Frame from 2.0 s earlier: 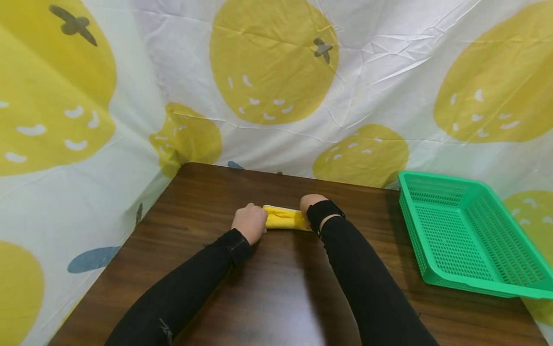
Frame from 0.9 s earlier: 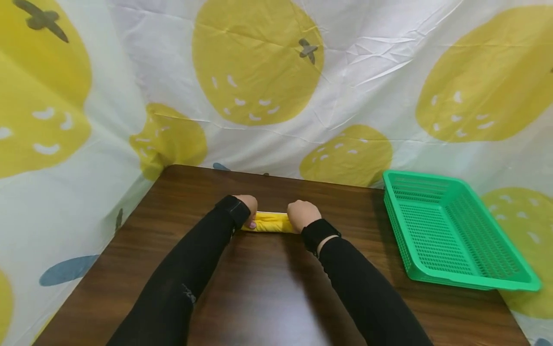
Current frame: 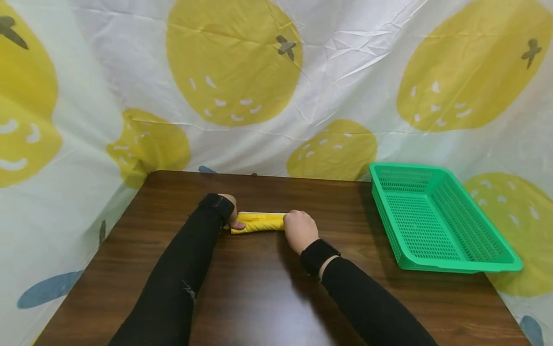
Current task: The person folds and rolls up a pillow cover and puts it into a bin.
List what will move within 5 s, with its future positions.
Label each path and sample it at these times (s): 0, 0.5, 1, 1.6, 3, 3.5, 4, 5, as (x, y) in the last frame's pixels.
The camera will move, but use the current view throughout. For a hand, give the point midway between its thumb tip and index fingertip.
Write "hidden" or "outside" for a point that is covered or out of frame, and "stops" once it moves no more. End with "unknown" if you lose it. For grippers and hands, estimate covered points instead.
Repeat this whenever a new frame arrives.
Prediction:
yellow pillow cover: (262, 222) (263, 221) (267, 219) (273, 226) (270, 232) (275, 229) stops
left hand: (235, 223) (236, 221) (245, 223) (247, 227) (248, 231) (254, 227) stops

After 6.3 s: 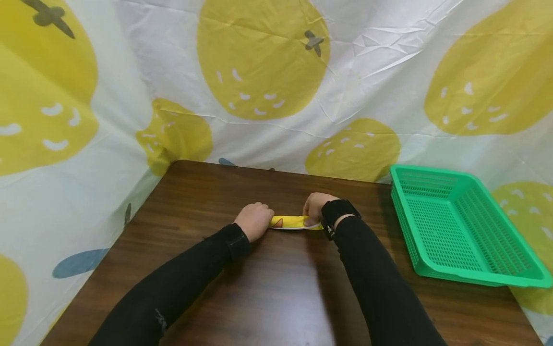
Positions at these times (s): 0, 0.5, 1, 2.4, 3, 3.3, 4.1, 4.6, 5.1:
yellow pillow cover: (290, 222) (291, 225) (286, 232) (288, 229) (326, 200) (378, 175) (457, 217) (429, 230) (423, 233)
left hand: (265, 217) (269, 221) (269, 227) (260, 216) (256, 228) (258, 229) (257, 233) stops
right hand: (300, 220) (299, 218) (294, 222) (294, 227) (325, 203) (367, 179) (439, 212) (415, 227) (409, 230)

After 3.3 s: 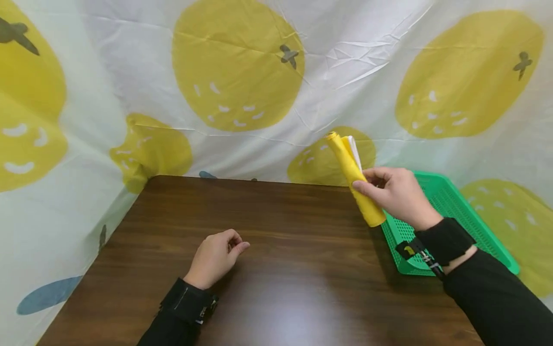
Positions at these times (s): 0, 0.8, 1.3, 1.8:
yellow pillow cover: (357, 180) (431, 215) (408, 229) (402, 233)
right hand: (346, 184) (415, 211) (394, 227) (389, 230)

